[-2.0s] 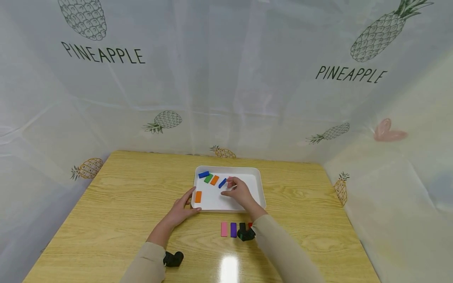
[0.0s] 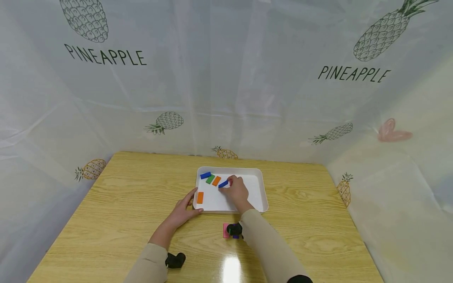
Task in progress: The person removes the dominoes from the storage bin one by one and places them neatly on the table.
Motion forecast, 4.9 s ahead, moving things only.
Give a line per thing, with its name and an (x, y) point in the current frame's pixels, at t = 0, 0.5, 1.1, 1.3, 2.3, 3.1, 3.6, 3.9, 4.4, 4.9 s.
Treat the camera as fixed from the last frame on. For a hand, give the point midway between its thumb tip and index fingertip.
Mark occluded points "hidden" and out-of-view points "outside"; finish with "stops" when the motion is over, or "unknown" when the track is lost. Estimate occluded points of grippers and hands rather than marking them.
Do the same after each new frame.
blue domino: (223, 185) (224, 184) (228, 191) (231, 193) (249, 214) (264, 228) stops
right hand: (224, 188) (224, 188) (228, 193) (229, 196) (247, 218) (263, 233) (263, 236) (263, 236) (264, 235) (260, 230)

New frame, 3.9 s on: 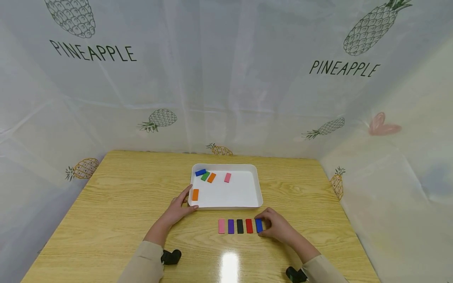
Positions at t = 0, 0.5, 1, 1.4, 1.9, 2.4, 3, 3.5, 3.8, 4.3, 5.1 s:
orange domino: (195, 195) (195, 195) (195, 195) (195, 195) (195, 195) (195, 195) (195, 195) (195, 195) (195, 195) (196, 196) (204, 198)
right hand: (258, 231) (258, 231) (255, 225) (238, 211) (217, 202) (203, 199) (197, 198) (196, 199) (196, 199) (197, 199) (205, 201)

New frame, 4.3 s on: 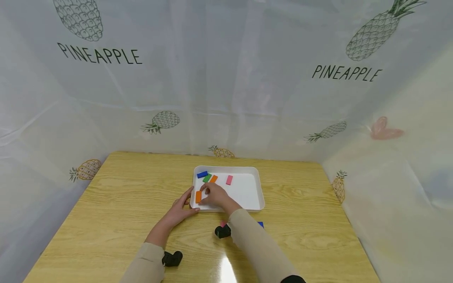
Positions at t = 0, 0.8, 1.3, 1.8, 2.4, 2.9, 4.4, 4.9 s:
orange domino: (198, 197) (207, 200) (214, 201) (222, 213) (225, 231) (224, 240) (224, 246) (223, 247)
right hand: (199, 201) (207, 203) (214, 204) (223, 216) (226, 236) (225, 244) (225, 252) (227, 247)

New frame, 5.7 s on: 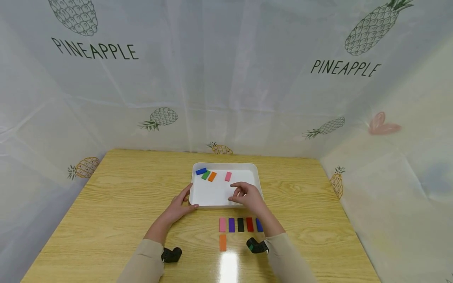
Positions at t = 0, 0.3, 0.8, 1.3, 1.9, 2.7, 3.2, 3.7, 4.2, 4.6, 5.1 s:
pink domino: (228, 177) (228, 177) (228, 177) (228, 177) (227, 177) (228, 181) (227, 184) (228, 188) (229, 199) (233, 213) (234, 234)
right hand: (230, 195) (230, 187) (230, 183) (229, 180) (229, 180) (229, 183) (228, 187) (229, 191) (230, 202) (235, 216) (235, 238)

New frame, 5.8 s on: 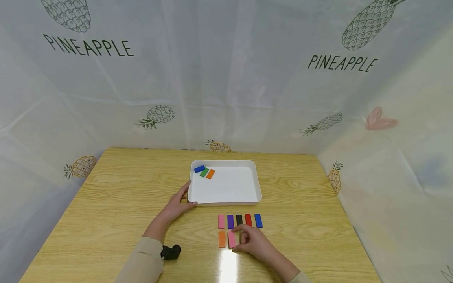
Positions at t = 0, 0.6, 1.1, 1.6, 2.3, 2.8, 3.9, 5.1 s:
right hand: (232, 246) (232, 246) (232, 245) (225, 214) (209, 188) (206, 182) (205, 176) (205, 179)

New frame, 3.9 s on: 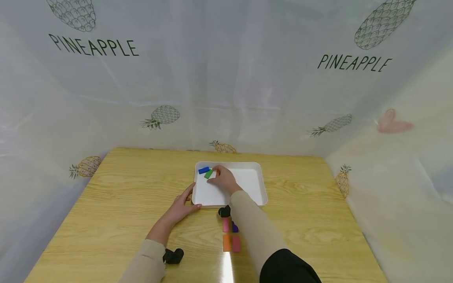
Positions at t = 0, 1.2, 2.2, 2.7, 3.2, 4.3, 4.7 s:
green domino: (209, 174) (207, 177) (208, 186) (212, 184) (219, 185) (242, 203) (246, 208)
right hand: (210, 177) (210, 181) (211, 190) (215, 187) (223, 187) (246, 201) (251, 207)

